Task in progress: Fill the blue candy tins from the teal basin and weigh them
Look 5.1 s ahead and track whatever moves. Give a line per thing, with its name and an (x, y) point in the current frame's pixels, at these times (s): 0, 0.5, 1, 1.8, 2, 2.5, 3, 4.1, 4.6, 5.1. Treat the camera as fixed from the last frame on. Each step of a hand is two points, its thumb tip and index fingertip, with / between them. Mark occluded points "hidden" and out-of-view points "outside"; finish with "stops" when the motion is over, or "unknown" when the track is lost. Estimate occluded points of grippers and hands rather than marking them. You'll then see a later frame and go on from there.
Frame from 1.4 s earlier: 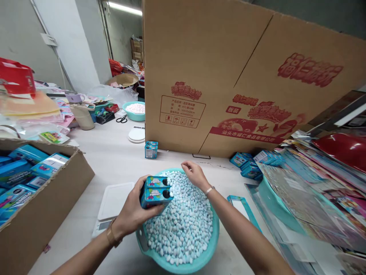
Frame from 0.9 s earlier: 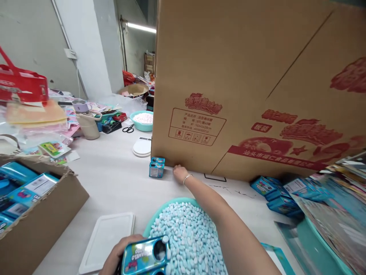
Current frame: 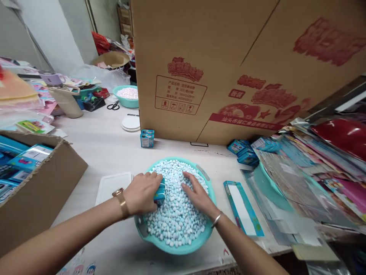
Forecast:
blue candy tin: (160, 184) (169, 176) (169, 176) (172, 180) (173, 180) (175, 182) (152, 193) (172, 175) (169, 174) (173, 183)
blue candy tin: (160, 196) (168, 188) (169, 188) (171, 193) (171, 194) (173, 198) (144, 211) (171, 188) (165, 187) (169, 196)
left hand: (153, 200)/(160, 187) (172, 194)/(171, 171) (173, 192)/(169, 168) (173, 196)/(172, 172) (173, 200)/(171, 172) (177, 210)/(169, 175) (147, 231)/(149, 183) (176, 195)/(172, 168) (172, 197)/(167, 167) (174, 208)/(171, 175)
right hand: (183, 184)/(182, 174) (185, 167)/(182, 167) (185, 161)/(184, 164) (187, 168)/(185, 168) (191, 166)/(189, 168) (190, 167)/(186, 170) (177, 187)/(175, 176) (201, 159)/(198, 159) (202, 163)/(200, 164) (185, 180)/(180, 167)

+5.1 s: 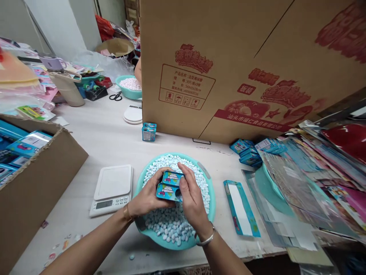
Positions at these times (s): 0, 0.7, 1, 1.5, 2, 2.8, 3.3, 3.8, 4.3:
blue candy tin: (173, 179) (163, 177) (108, 184) (103, 173) (110, 175) (110, 174) (110, 174) (113, 173) (106, 173)
blue candy tin: (169, 192) (157, 194) (103, 201) (100, 185) (97, 188) (93, 246) (105, 238) stops
handful of blue and white candies: hidden hidden hidden hidden hidden hidden (175, 181) (120, 158) (130, 154)
left hand: (173, 205)/(172, 171) (161, 210)/(161, 170) (107, 217)/(105, 177) (101, 196)/(101, 169) (100, 198)/(100, 168) (96, 254)/(102, 229) (82, 212)/(83, 184) (120, 177)/(118, 167) (114, 180)/(112, 161)
right hand: (187, 178)/(181, 164) (213, 186)/(206, 174) outside (135, 262)/(131, 262) (124, 263)/(127, 267) (175, 192)/(178, 192) (175, 167)/(176, 171) (126, 143)/(122, 151) (131, 147)/(129, 152)

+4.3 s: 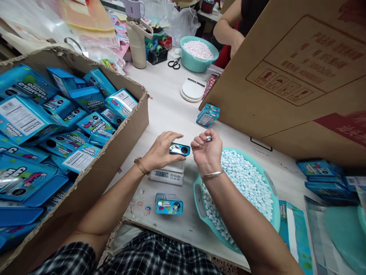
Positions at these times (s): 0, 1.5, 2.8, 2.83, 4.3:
handful of blue and white candies: (207, 138) (214, 143) (262, 167) (263, 167) hidden
left hand: (185, 159)/(185, 138) (174, 145)/(178, 145) (155, 150)/(158, 144) (156, 150)/(159, 144) (166, 157)/(163, 135)
right hand: (209, 129)/(209, 135) (219, 132)/(218, 136) (263, 161)/(265, 161) (263, 161)/(265, 162) (257, 194)/(268, 186)

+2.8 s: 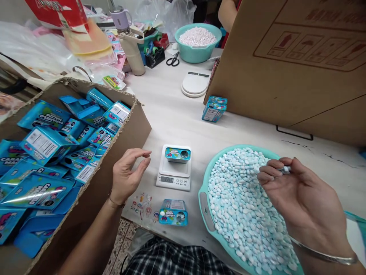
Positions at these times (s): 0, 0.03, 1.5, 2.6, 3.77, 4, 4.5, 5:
blue candy tin: (178, 154) (178, 154) (178, 154) (253, 174) (180, 149) (178, 154) (209, 119) (209, 119)
handful of blue and white candies: (285, 170) (286, 171) hidden (274, 181) (283, 196) (284, 198) (287, 184) (279, 180)
left hand: (148, 159)/(150, 154) (149, 159)/(152, 153) (163, 165)/(157, 142) (262, 193)/(288, 183) (186, 163)/(180, 148) (176, 163)/(173, 151) (146, 157)/(139, 133) (162, 169)/(160, 136)
right hand: (287, 161)/(289, 162) (287, 162)/(289, 164) (281, 206)/(297, 195) (292, 173)/(277, 167) (290, 185)/(288, 177) (283, 182)/(282, 173) (287, 179)/(291, 171) (276, 168)/(278, 164)

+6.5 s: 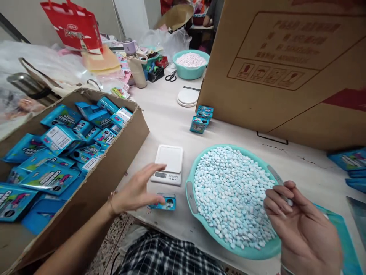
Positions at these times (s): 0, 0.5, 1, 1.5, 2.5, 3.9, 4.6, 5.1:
blue candy tin: (164, 202) (161, 178) (164, 149) (165, 147) (167, 150) (165, 149) (161, 150) (165, 150)
handful of blue and white candies: (289, 202) (265, 196) (263, 184) (229, 168) (171, 141) hidden hidden hidden
left hand: (167, 197)/(168, 164) (164, 183)/(165, 173) (161, 154)/(154, 129) (147, 152)/(145, 137) (173, 155)/(171, 142) (151, 157)/(149, 144) (158, 155)/(156, 140) (168, 155)/(167, 139)
right hand: (285, 190)/(290, 186) (264, 185)/(268, 181) (261, 175)/(265, 171) unknown

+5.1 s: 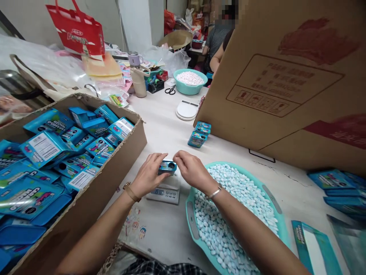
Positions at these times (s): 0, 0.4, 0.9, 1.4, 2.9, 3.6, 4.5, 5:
blue candy tin: (167, 167) (164, 166) (167, 168) (170, 169) (197, 150) (195, 156) (197, 158) (200, 145)
left hand: (169, 172)/(170, 155) (164, 171)/(163, 156) (161, 164)/(161, 163) (172, 163)/(171, 164) (197, 144)/(204, 145) (189, 156)/(198, 153) (191, 160)/(198, 155) (196, 146)/(203, 139)
right hand: (178, 158)/(176, 163) (172, 161)/(171, 164) (212, 184)/(209, 184) (172, 172)/(176, 168) (268, 192)/(262, 196) (193, 137)/(195, 130) (198, 145)/(197, 141) (202, 135)/(204, 131)

